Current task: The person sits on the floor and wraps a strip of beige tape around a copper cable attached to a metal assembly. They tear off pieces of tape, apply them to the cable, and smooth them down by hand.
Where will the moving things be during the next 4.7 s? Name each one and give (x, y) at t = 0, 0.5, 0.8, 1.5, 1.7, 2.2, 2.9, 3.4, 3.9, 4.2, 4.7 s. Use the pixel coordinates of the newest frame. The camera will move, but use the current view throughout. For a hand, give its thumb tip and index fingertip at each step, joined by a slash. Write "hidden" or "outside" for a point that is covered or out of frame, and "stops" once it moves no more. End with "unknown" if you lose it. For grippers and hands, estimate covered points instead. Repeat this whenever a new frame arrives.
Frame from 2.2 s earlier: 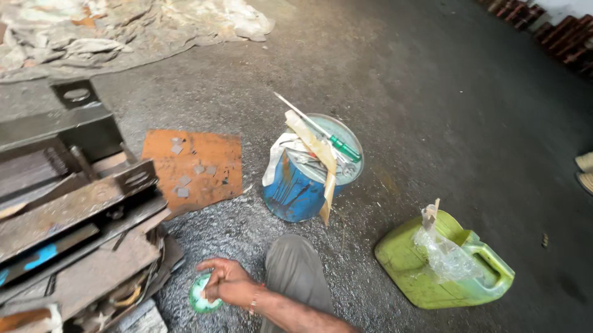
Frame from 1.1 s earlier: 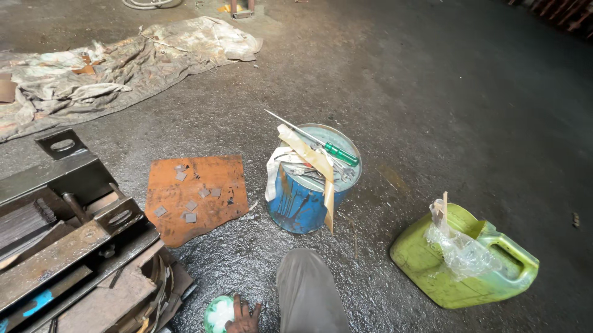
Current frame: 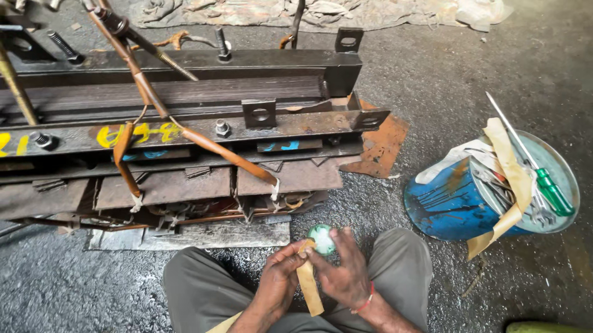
narrow beige tape strip: (309, 282) (314, 276) (314, 276) (308, 196) (300, 196) (306, 204) (301, 196) (309, 198) (297, 204) (261, 206) (245, 192)
left hand: (303, 255)/(313, 244) (312, 269)/(321, 253) (311, 256)/(318, 239) (279, 204)/(265, 187) (283, 194)/(276, 195) (276, 194)/(275, 189) (281, 199)/(278, 194) (281, 190)/(277, 185) (284, 188)/(282, 184) (281, 192)/(281, 185) (277, 184)/(283, 187)
right hand: (325, 254)/(312, 243) (331, 239)/(318, 221) (334, 238)/(322, 217) (305, 193)/(306, 188) (293, 192)/(294, 188) (297, 203)/(299, 188) (295, 198)/(296, 187) (321, 208)/(322, 204) (301, 223)/(306, 218) (256, 242)/(262, 237) (281, 202)/(284, 191)

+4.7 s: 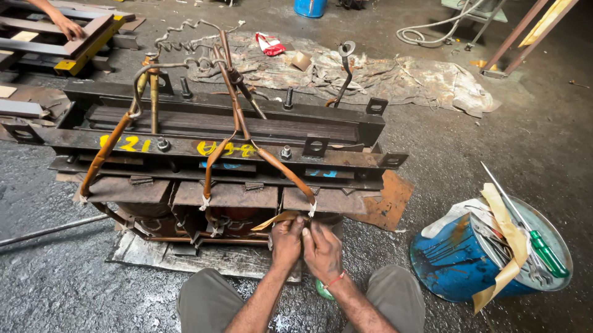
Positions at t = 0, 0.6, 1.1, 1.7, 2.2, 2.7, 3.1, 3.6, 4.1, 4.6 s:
narrow beige tape strip: (274, 221) (275, 223) (273, 226) (296, 222) (315, 220) (317, 227) (291, 237) hidden hidden hidden
left hand: (302, 217)/(306, 222) (294, 217)/(296, 218) (310, 228)/(300, 221) (311, 220)/(308, 217) (314, 218)/(303, 212) (315, 226)/(304, 212) (306, 226)/(304, 215) (301, 208)/(305, 210) (300, 225)/(307, 219) (311, 223)/(315, 219)
right hand: (305, 233)/(308, 224) (306, 220)/(314, 230) (306, 233)/(304, 228) (319, 225)/(320, 219) (323, 227)/(321, 216) (321, 242)/(326, 240) (285, 260)/(292, 264) (307, 217)/(315, 229) (306, 216)/(318, 228) (318, 221)/(322, 217)

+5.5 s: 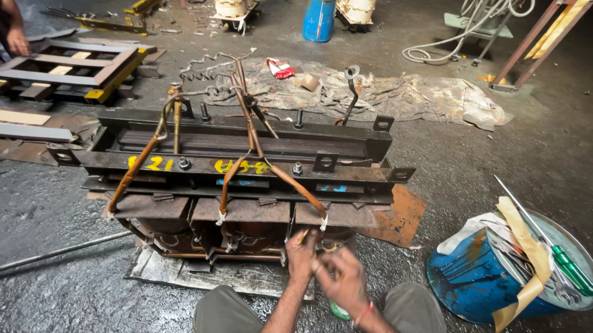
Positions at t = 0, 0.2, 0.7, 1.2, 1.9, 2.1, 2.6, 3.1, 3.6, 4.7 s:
left hand: (316, 228)/(320, 232) (314, 225)/(320, 228) (309, 243)/(312, 232) (328, 240)/(331, 234) (316, 229)/(321, 230) (314, 227)/(319, 224) (309, 246)/(303, 233) (315, 242)/(313, 250) (310, 244)/(311, 248) (300, 240)/(305, 251)
right hand: (317, 261)/(321, 257) (321, 236)/(330, 243) (316, 231)/(328, 242) (333, 242)/(339, 234) (323, 246)/(330, 241) (320, 235)/(327, 245) (318, 234)/(325, 242) (348, 321)/(348, 313) (348, 325)/(351, 319) (309, 264)/(315, 233)

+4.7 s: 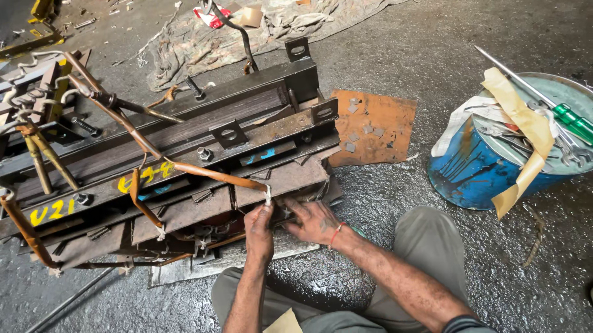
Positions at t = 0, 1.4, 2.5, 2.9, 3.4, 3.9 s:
wide beige tape piece: (284, 324) (284, 324) (278, 311) (338, 284) (405, 278) (414, 284)
left hand: (268, 206)/(278, 213) (281, 223)/(270, 199) (287, 314)/(281, 277) (339, 294)/(323, 248) (385, 288)/(379, 274) (381, 278)/(390, 271)
right hand: (288, 224)/(279, 194) (291, 243)/(292, 203) (311, 301)/(309, 271) (361, 268)/(359, 260) (442, 274)/(442, 265) (453, 286)/(442, 275)

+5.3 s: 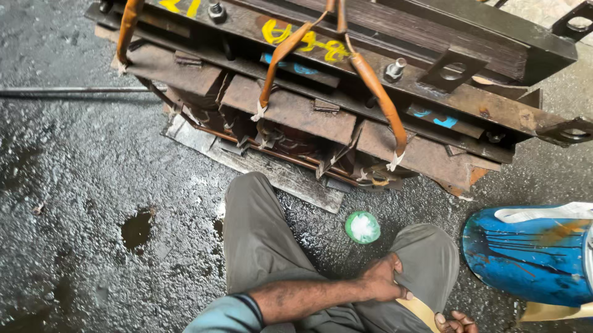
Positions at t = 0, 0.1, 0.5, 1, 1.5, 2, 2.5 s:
wide beige tape piece: (420, 310) (424, 314) (415, 299) (403, 278) (408, 288) outside outside
left hand: (412, 298)/(399, 268) (419, 301)/(401, 269) (419, 289)/(404, 261) (401, 285)/(410, 277) (344, 271)/(348, 269) (332, 232)/(350, 246) (293, 211)/(294, 204)
right hand: (438, 296)/(456, 291) (445, 294)/(464, 290) (460, 285)/(491, 280) (413, 263)/(449, 247) (444, 289)/(463, 282) outside outside

